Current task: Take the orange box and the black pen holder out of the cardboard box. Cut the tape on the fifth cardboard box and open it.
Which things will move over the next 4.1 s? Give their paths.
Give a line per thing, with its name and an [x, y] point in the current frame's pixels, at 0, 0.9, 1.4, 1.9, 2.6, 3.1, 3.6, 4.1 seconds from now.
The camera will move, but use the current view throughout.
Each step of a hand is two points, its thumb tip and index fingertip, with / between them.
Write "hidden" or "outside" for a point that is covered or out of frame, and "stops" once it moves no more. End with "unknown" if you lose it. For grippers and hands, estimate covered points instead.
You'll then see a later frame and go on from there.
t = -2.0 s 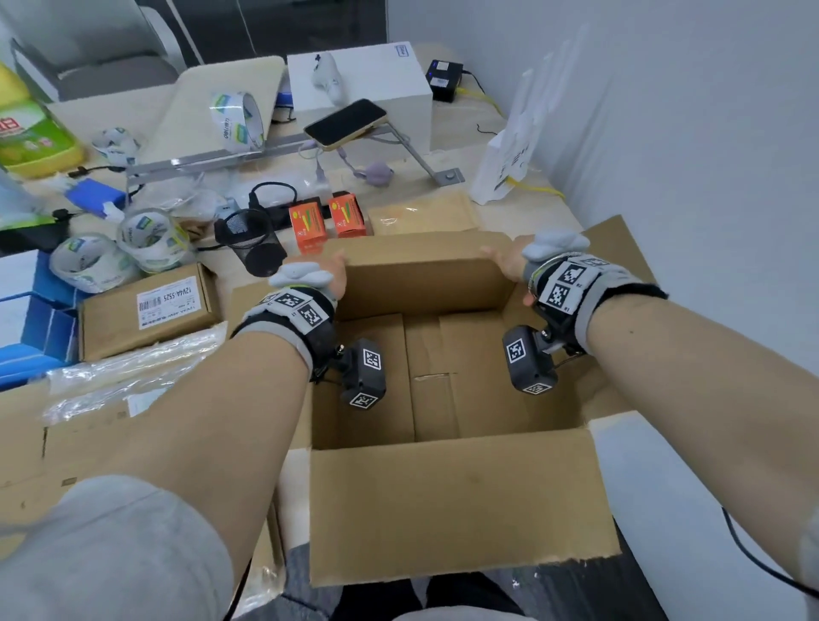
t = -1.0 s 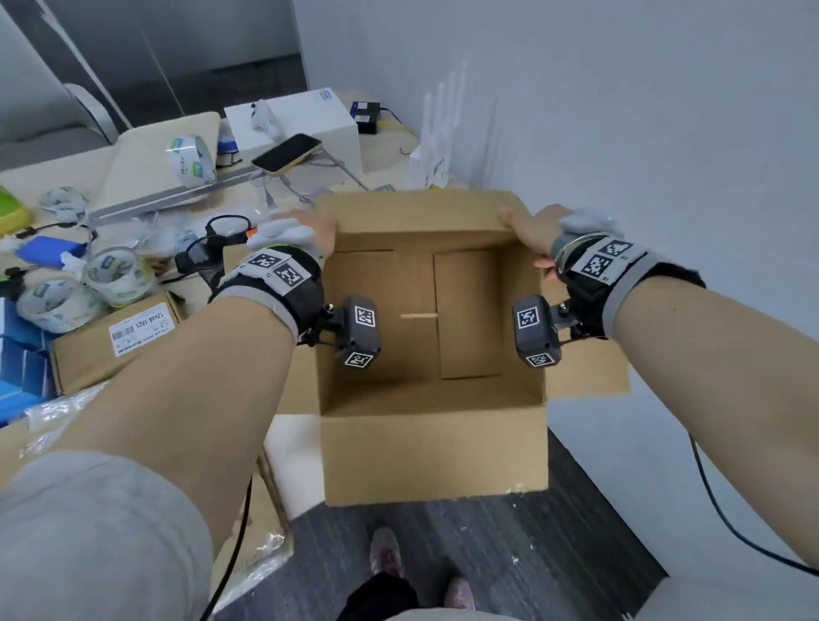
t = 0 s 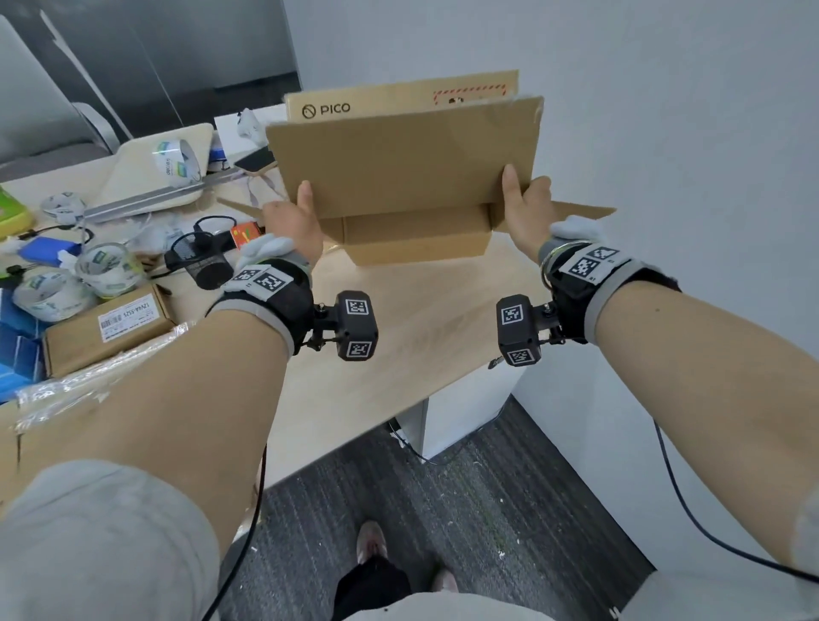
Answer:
brown PICO cardboard box: [409, 166] [403, 285] [415, 307] [408, 304] [410, 303] [421, 308] [410, 316] [393, 321]
small pink box cutter: hidden [165, 415] [165, 415] hidden hidden [373, 308] [350, 286] [357, 267]
left hand: [302, 184]/[285, 217] [319, 313]/[306, 356] [326, 353]/[306, 388] unknown
right hand: [510, 171]/[524, 193] [444, 220]/[466, 188] [437, 331]/[452, 310] [395, 284]/[405, 262] [415, 269]/[425, 242] [430, 304]/[459, 283] [417, 333]/[429, 313] [381, 260]/[394, 288]

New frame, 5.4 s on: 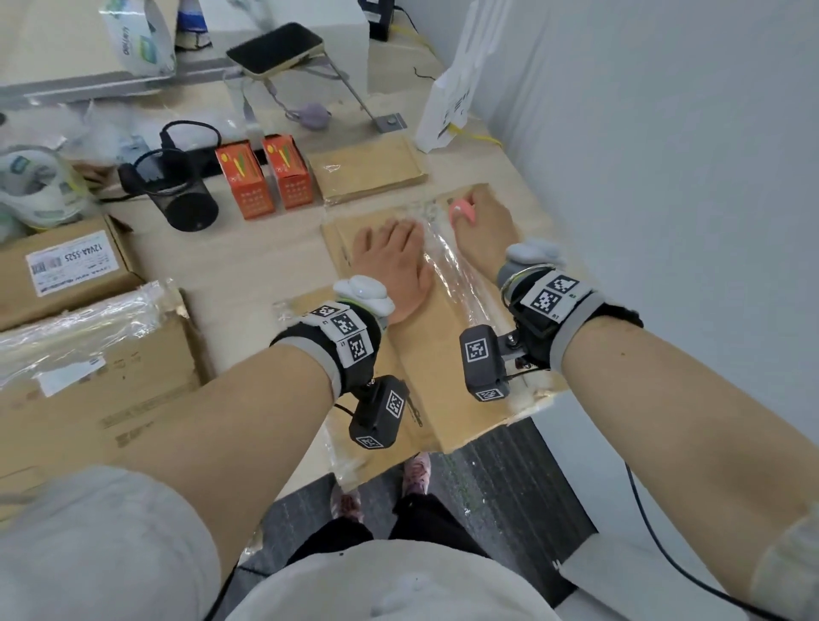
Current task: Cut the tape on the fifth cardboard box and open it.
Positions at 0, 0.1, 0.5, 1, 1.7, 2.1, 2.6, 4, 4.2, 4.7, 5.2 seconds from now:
small pink box cutter: [462, 210] [457, 202] [437, 203] [427, 199] [426, 202] [426, 204] [426, 210] [429, 198] [425, 198] [429, 206] [436, 222]
left hand: [429, 262]/[416, 228] [431, 259]/[414, 230] [433, 252]/[418, 221] [433, 250]/[418, 209] stops
right hand: [459, 205]/[462, 207] [455, 200]/[460, 202] [430, 203]/[440, 200] [424, 205]/[433, 198] [425, 210]/[435, 194] [424, 212]/[435, 205] [426, 218]/[439, 205] [425, 202]/[436, 199] [424, 203]/[434, 194] [423, 210]/[438, 203] [430, 224]/[443, 216]

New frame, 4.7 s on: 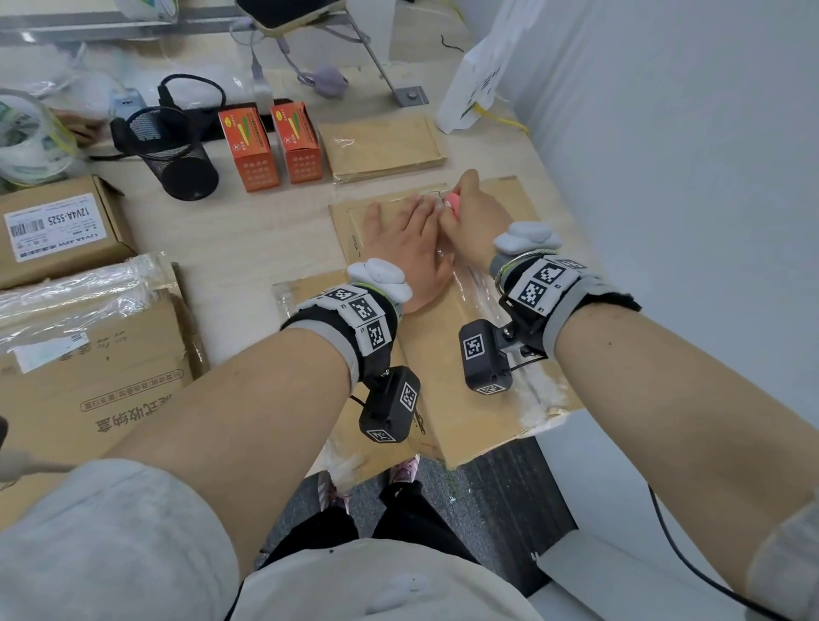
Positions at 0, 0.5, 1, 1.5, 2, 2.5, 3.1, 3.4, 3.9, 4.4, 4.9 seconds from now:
small pink box cutter: [453, 202] [458, 220] [459, 219] [466, 231] [471, 242] [484, 200] [454, 191] [454, 196] [456, 199] [457, 186] [465, 203]
right hand: [442, 202]/[458, 195] [449, 218]/[462, 210] [453, 222]/[464, 218] [461, 239]/[471, 229] [465, 242]/[476, 238] [473, 195]/[483, 190] [446, 190]/[457, 187] [446, 193]/[460, 187] [450, 197]/[459, 193] [454, 186]/[460, 188] [460, 207]/[463, 204]

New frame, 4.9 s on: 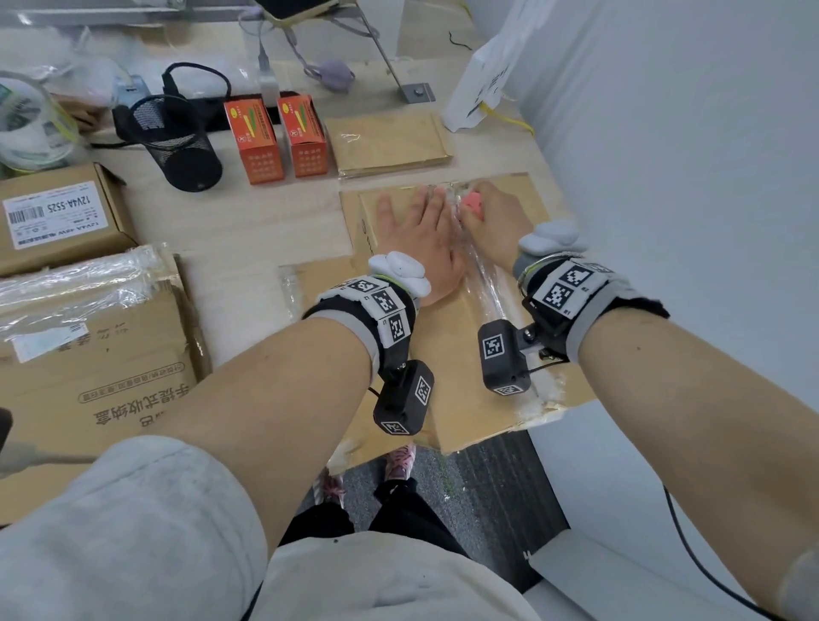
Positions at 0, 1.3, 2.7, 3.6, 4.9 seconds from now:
brown PICO cardboard box: [456, 310] [454, 311] [458, 294] stops
small pink box cutter: [472, 202] [476, 207] [494, 217] [492, 225] [498, 249]
left hand: [458, 243]/[445, 198] [456, 243]/[443, 197] [473, 267]/[466, 226] [479, 279]/[466, 236] [473, 287]/[472, 248]
right hand: [468, 206]/[471, 203] [470, 208]/[477, 206] [487, 217]/[491, 215] [485, 224]/[494, 221] [491, 247]/[500, 244]

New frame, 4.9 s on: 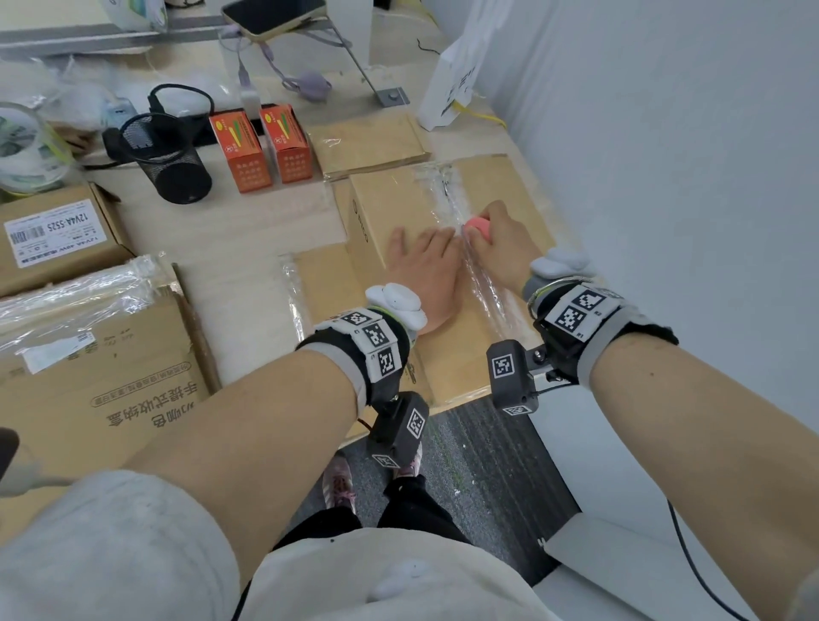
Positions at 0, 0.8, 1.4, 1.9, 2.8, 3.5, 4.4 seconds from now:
brown PICO cardboard box: [448, 271] [449, 270] [451, 268] [453, 268] [454, 274] [463, 270] [471, 278]
small pink box cutter: [479, 228] [478, 237] [483, 246] [486, 253] [489, 266] [494, 271] [503, 290]
left hand: [459, 264]/[455, 230] [466, 275]/[455, 236] [476, 286]/[463, 245] [477, 292]/[463, 252] [480, 302]/[463, 261] [484, 304]/[472, 261] [491, 318]/[475, 274]
right hand: [472, 226]/[480, 224] [473, 237]/[483, 235] [476, 246]/[488, 244] [481, 252]/[490, 250] [484, 266]/[495, 266] [487, 271]/[500, 267] [499, 290]/[509, 286]

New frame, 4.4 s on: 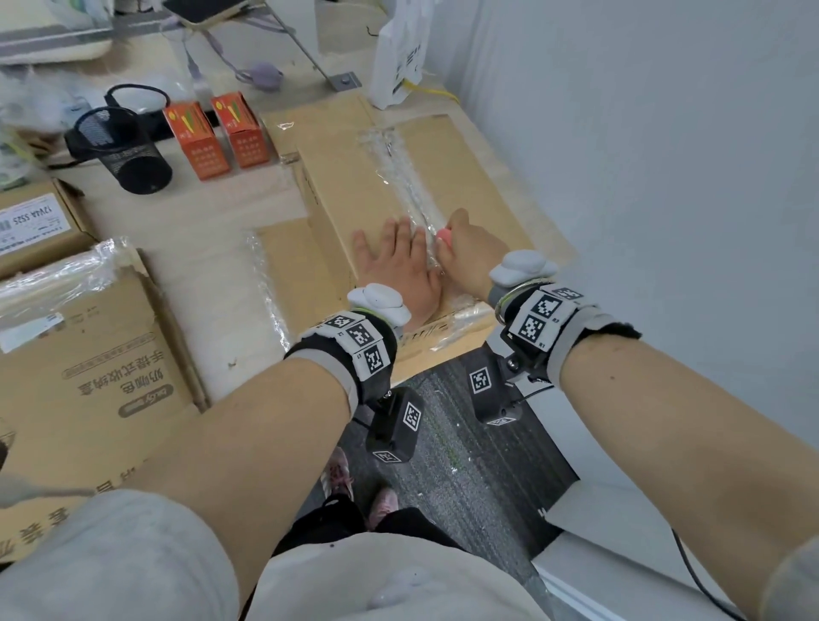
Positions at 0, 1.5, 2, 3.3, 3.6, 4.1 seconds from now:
brown PICO cardboard box: [412, 228] [421, 237] [425, 239] stops
small pink box cutter: [444, 237] [458, 257] [464, 264] [470, 270] [477, 283] [484, 291]
left hand: [434, 262]/[417, 225] [464, 313]/[440, 249] [461, 310]/[438, 249] [459, 307]/[439, 253] [459, 309]/[438, 255] [463, 308]/[460, 256]
right hand: [439, 236]/[451, 234] [455, 255]/[468, 253] [462, 265]/[474, 260] [471, 274]/[477, 266] [478, 282]/[485, 282] [485, 294]/[493, 289]

